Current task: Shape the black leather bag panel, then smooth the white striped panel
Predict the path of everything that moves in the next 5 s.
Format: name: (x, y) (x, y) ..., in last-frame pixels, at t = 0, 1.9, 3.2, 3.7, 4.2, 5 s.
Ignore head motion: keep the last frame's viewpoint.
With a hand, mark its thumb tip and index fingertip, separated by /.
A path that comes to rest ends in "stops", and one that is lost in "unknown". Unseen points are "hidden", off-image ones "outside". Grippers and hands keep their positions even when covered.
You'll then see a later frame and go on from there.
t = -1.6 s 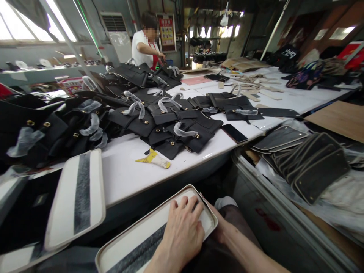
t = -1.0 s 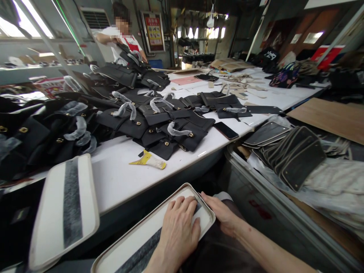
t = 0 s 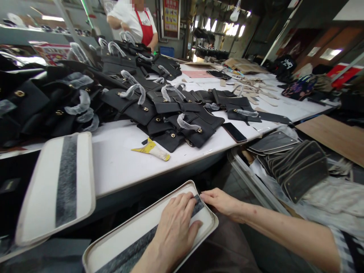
white bag panel with dark stripe: (151, 237) (162, 238) (164, 223) (166, 215) (165, 222) (165, 235)
left hand: (199, 221)/(199, 204) (173, 221)/(172, 207) (169, 204)/(176, 186) (169, 207)/(178, 188) (169, 214)/(180, 190) (142, 215)/(146, 205)
right hand: (198, 196)/(199, 206) (197, 196)/(192, 188) unknown

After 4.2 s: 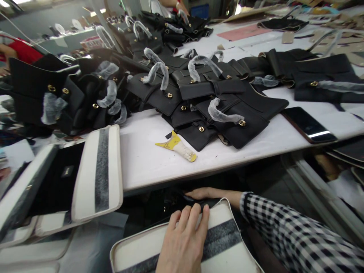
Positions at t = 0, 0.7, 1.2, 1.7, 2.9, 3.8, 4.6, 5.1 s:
white bag panel with dark stripe: (185, 250) (185, 264) (182, 267) (178, 268) outside outside outside outside
left hand: (191, 238)/(207, 208) (159, 235)/(164, 221) (156, 239)/(161, 232) (138, 247)/(144, 237) (123, 259)/(123, 244) (122, 254)/(123, 235) (122, 256)/(123, 247) (115, 269)/(120, 255)

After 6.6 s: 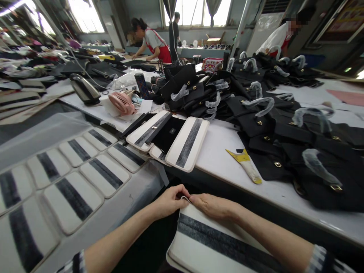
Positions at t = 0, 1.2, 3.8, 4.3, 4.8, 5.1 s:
white bag panel with dark stripe: (222, 245) (246, 229) (240, 250) (237, 252) (234, 254) (229, 249)
left hand: (187, 203)/(189, 198) (202, 204)/(196, 195) outside unknown
right hand: (192, 198)/(186, 205) (259, 229)/(244, 216) unknown

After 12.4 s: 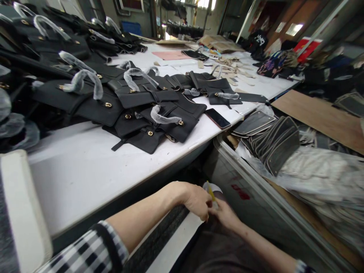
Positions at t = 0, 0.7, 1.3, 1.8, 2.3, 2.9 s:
white bag panel with dark stripe: (165, 239) (171, 232) (171, 225) (169, 224) (169, 226) (162, 232)
yellow scraper with taped handle: hidden (220, 233) (214, 232) (210, 230) (209, 231) (199, 231)
left hand: (206, 221)/(212, 211) (206, 217)/(213, 197) (203, 211)/(213, 199) (200, 210)/(208, 202) (198, 212)/(209, 204) (205, 203)/(192, 194)

